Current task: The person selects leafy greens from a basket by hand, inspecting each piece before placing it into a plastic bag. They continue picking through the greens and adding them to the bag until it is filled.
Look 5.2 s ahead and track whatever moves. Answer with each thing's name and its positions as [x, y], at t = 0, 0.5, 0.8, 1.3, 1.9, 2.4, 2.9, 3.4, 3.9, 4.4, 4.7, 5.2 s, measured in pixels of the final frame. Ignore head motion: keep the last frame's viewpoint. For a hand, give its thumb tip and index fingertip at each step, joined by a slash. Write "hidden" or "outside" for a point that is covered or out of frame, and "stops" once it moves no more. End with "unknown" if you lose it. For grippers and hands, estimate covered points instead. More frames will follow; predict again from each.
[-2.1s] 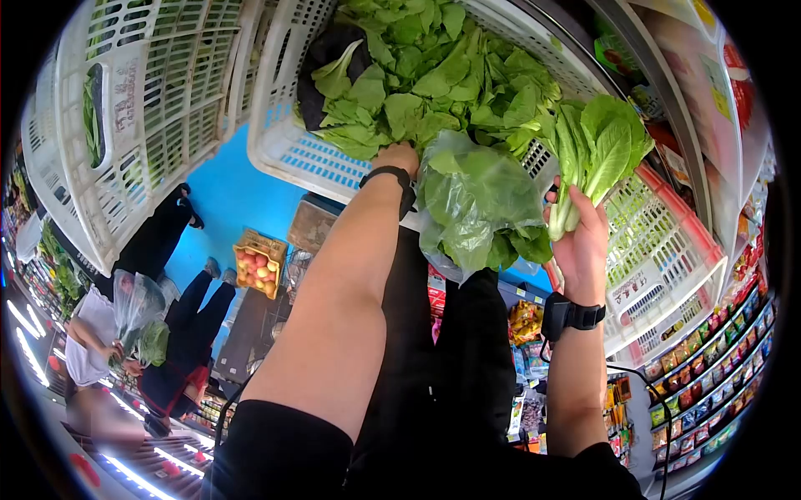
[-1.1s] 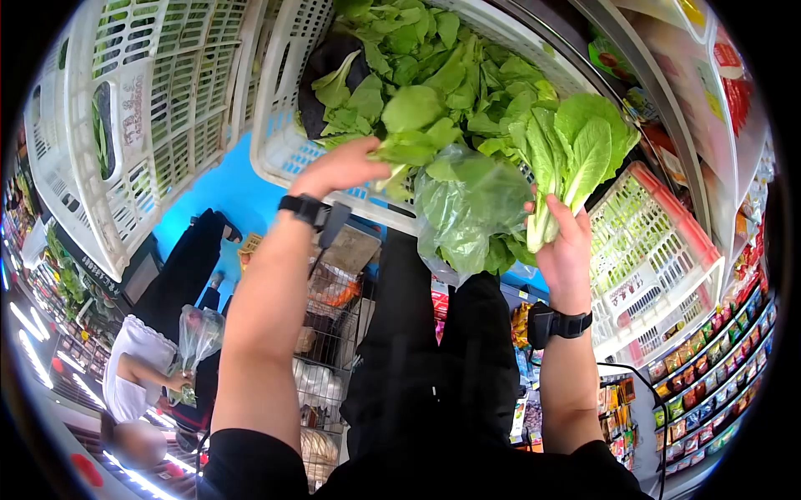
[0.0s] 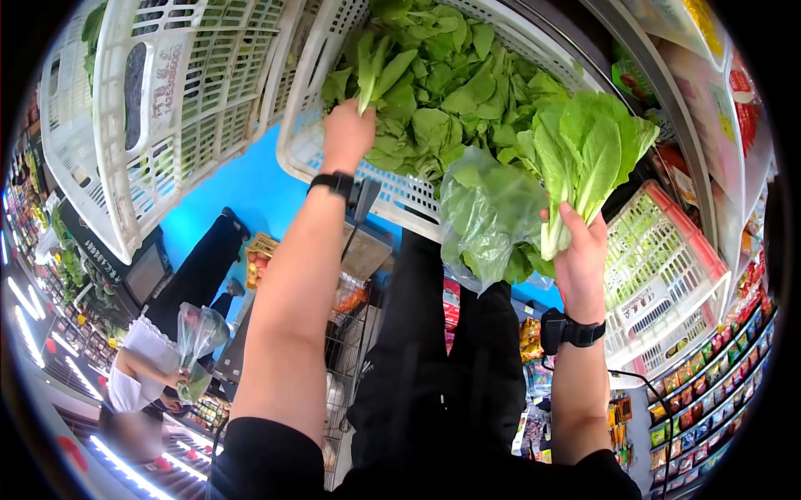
clear plastic bag of greens: [491, 219] [491, 219] [491, 219] [491, 219] [513, 227] [526, 226] [514, 227] [521, 222] [523, 221] [545, 235] [540, 242] [527, 225]
large bunch of bok choy: [578, 160] [565, 141] [558, 128] [470, 77] stops
bok choy stalk: [377, 69] [407, 109] [366, 99] [528, 219] [563, 286] [515, 295] [507, 261] hidden hidden hidden hidden hidden
left hand: [366, 106]/[356, 107] [371, 174]/[387, 158] [358, 177]/[392, 160] [440, 237]/[467, 242] [479, 272]/[462, 240] [470, 259]/[467, 240] [485, 281]/[485, 265] [506, 290]/[502, 267] [508, 190]/[504, 199] [513, 245]/[524, 215] [491, 291]/[503, 252] [520, 314]/[532, 279]
right hand: [565, 201]/[563, 180] [550, 185]/[545, 163] [542, 169]/[540, 152] [548, 258]/[553, 165] [564, 290]/[564, 282] [517, 305]/[534, 290] [520, 274]/[526, 244] [528, 250]/[534, 228] [555, 257]/[560, 248] [570, 270]/[585, 253] [572, 288]/[587, 275] [514, 245]/[515, 210]

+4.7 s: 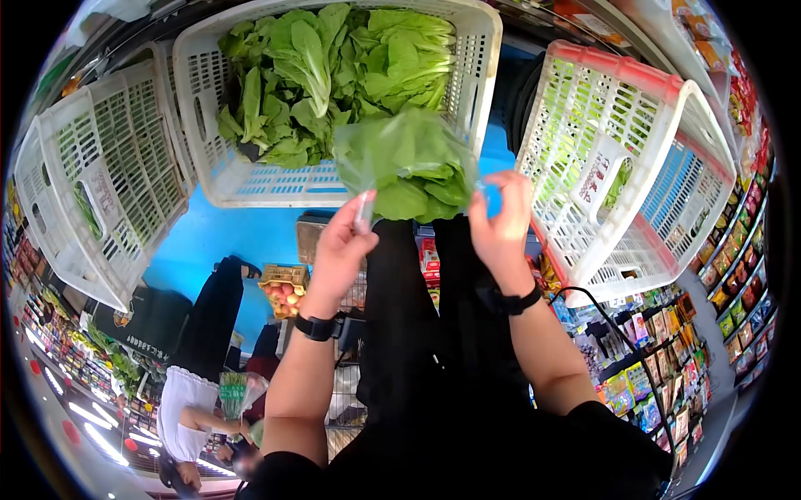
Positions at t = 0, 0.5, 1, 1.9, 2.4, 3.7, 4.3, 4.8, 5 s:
clear plastic bag of greens: [407, 162] [387, 153] [380, 157] [380, 157] [368, 161] [348, 144] [296, 170] stops
bok choy stalk: hidden hidden hidden hidden hidden [399, 64] [391, 65] [316, 90] [316, 104]
left hand: [372, 231]/[372, 189] [411, 242]/[405, 202] [371, 227]/[362, 200] [348, 198]/[351, 195] [310, 215]/[307, 214] [346, 215]/[337, 198] [357, 213]/[348, 197] [369, 136]/[376, 130] [368, 148]/[367, 137]
right hand: [481, 193]/[488, 171] [400, 177]/[380, 145] [420, 185]/[406, 172] [392, 160]/[391, 145] [416, 112]/[417, 107] [426, 60]/[434, 38] [411, 85]/[433, 73] [379, 147]/[377, 147] [398, 146]/[397, 140]

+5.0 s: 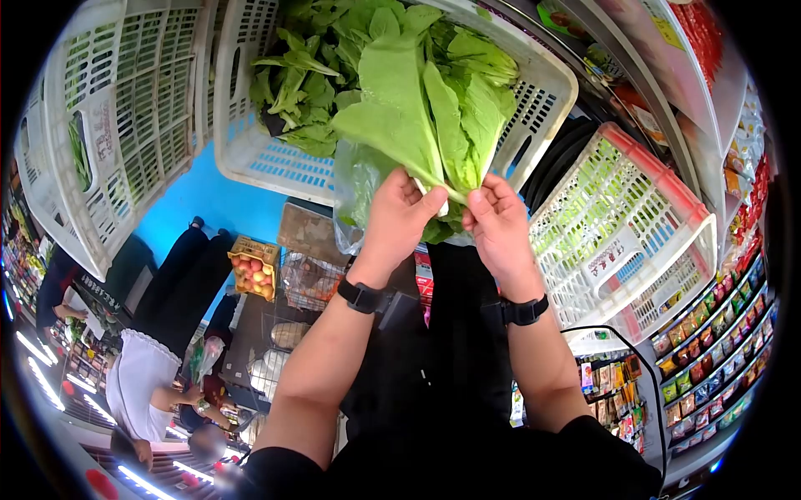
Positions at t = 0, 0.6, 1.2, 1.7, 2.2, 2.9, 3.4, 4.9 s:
clear plastic bag of greens: [365, 190] [365, 190] [365, 190] [365, 190] [365, 190] [389, 186] [413, 182] [468, 230]
bok choy stalk: [394, 112] [426, 122] [365, 125] [402, 131] [477, 166] [486, 235] [480, 233] hidden
bok choy stalk: [473, 125] [493, 114] [477, 120] [472, 114] [452, 178] [466, 247] [472, 247] hidden
left hand: [439, 181]/[435, 166] [413, 196]/[391, 173] [364, 200]/[349, 182] [438, 219]/[426, 185] [411, 237]/[406, 210] [356, 242]/[338, 224] [374, 174]/[372, 176] [366, 234]/[375, 239]
right hand: [467, 189]/[462, 179] [521, 160]/[481, 158] [513, 175]/[479, 183] [476, 182]/[448, 196] [508, 222]/[487, 159] [474, 261]/[484, 227] [478, 244]/[479, 217] [432, 249]/[484, 200]

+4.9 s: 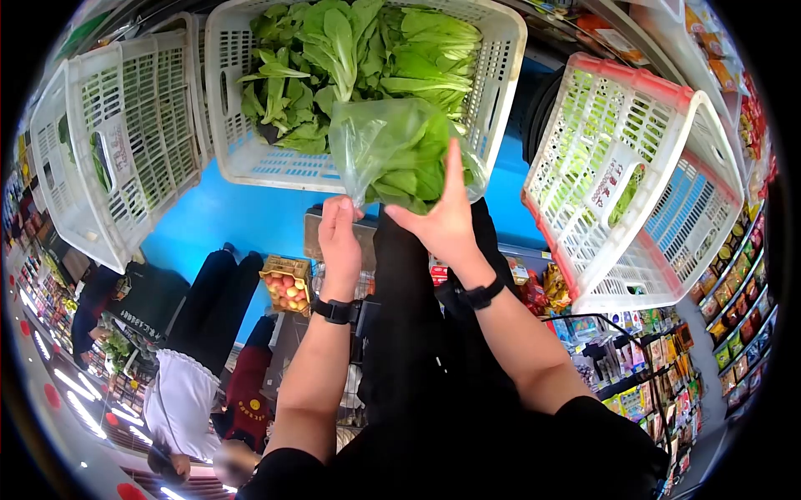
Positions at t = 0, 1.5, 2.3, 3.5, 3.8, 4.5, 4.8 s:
clear plastic bag of greens: [403, 152] [392, 151] [383, 124] stops
bok choy stalk: hidden [406, 79] [413, 64] [406, 80] [384, 72] [350, 78] [389, 75]
bok choy stalk: hidden hidden [422, 60] [406, 76] [414, 83] [452, 74] [421, 74]
left hand: [342, 199]/[353, 204] [370, 132]/[353, 121] [369, 144]/[368, 132] [401, 156]/[375, 128] [373, 143]/[367, 125] [337, 133]/[322, 118] [359, 136]/[356, 116]
right hand: [399, 197]/[445, 143] [436, 83]/[447, 74] [451, 77]/[468, 80] [413, 121]/[391, 114] [406, 125]/[389, 112] [446, 112]/[437, 90] [393, 127]/[394, 109]

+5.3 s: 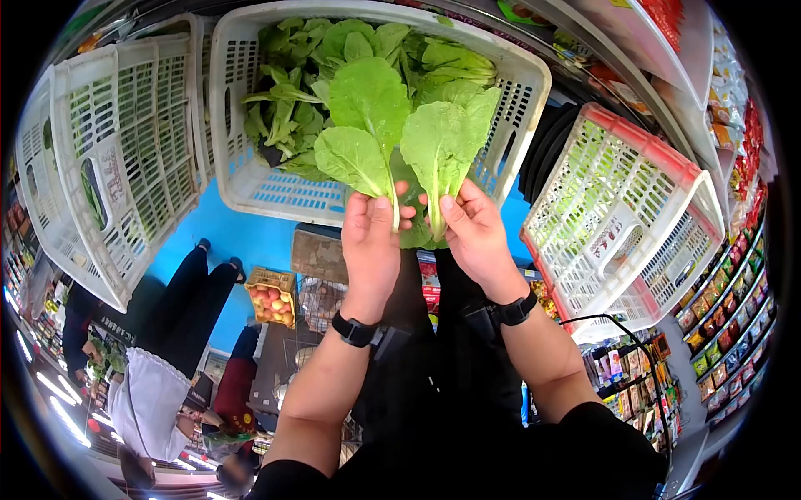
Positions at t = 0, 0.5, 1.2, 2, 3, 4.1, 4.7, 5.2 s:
bok choy stalk: [365, 131] [395, 132] [339, 175] [338, 133] [329, 135] [321, 137] [344, 140] [360, 159]
bok choy stalk: [444, 147] [391, 150] [335, 186] [335, 151] [329, 153] [318, 163] [340, 173] [359, 192]
bok choy stalk: hidden hidden [443, 70] [447, 124] [356, 159] [343, 161] [369, 173] [385, 184]
bok choy stalk: hidden hidden hidden hidden hidden [432, 65] [494, 120] [512, 148]
left hand: [380, 195]/[384, 179] [388, 209]/[376, 175] [321, 234]/[311, 209] [343, 204]/[330, 176] [338, 198]/[321, 172] [318, 212]/[303, 182] [339, 228]/[320, 189] [359, 246]/[338, 200]
right hand: [444, 194]/[429, 178] [387, 228]/[386, 178] [468, 82]/[473, 78] [473, 166]/[438, 167] [427, 110]/[432, 125] [487, 115]/[472, 111] [500, 174]/[462, 168] [511, 202]/[490, 209]

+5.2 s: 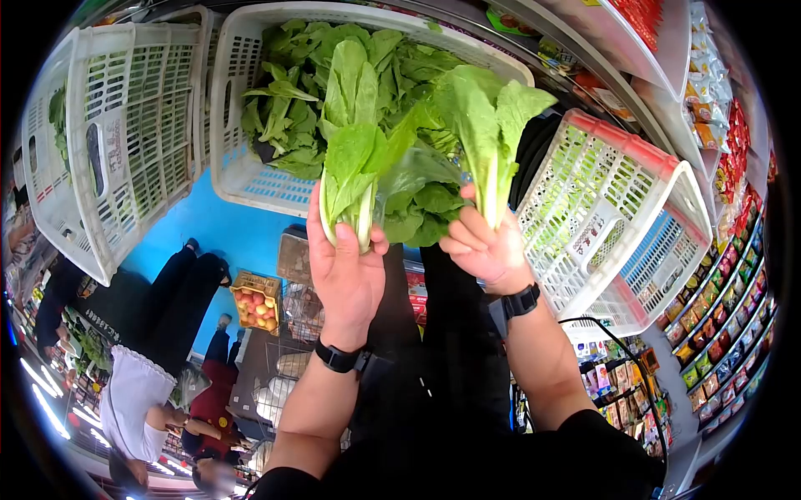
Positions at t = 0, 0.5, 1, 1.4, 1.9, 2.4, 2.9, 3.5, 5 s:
clear plastic bag of greens: [419, 197] [419, 197] [419, 197] [419, 197] [419, 197] [419, 197] [419, 197] [402, 193] [381, 183]
bok choy stalk: [348, 137] [388, 157] [378, 143] [368, 125] [413, 117] [464, 150] [439, 255] [511, 268] [391, 247]
bok choy stalk: [491, 135] [417, 121] [406, 127] [404, 119] [444, 121] [479, 166] [451, 243] [511, 262] [394, 244]
single green leaf: hidden hidden [456, 129] [549, 195] [671, 259] hidden hidden hidden hidden
left hand: [341, 218]/[325, 178] [401, 215]/[381, 174] [401, 206]/[395, 169] [422, 199]/[389, 162] [438, 213]/[413, 170] [456, 263]/[427, 195] [426, 302]/[433, 266] [368, 243]/[355, 236] [362, 245]/[357, 239]
right hand: [491, 188]/[469, 190] [414, 208]/[439, 204] [421, 219]/[438, 213] [462, 232]/[470, 223] [655, 282]/[645, 269] [507, 351]/[522, 333] [433, 274]/[425, 242] [505, 253]/[518, 209] [375, 192]/[371, 210]

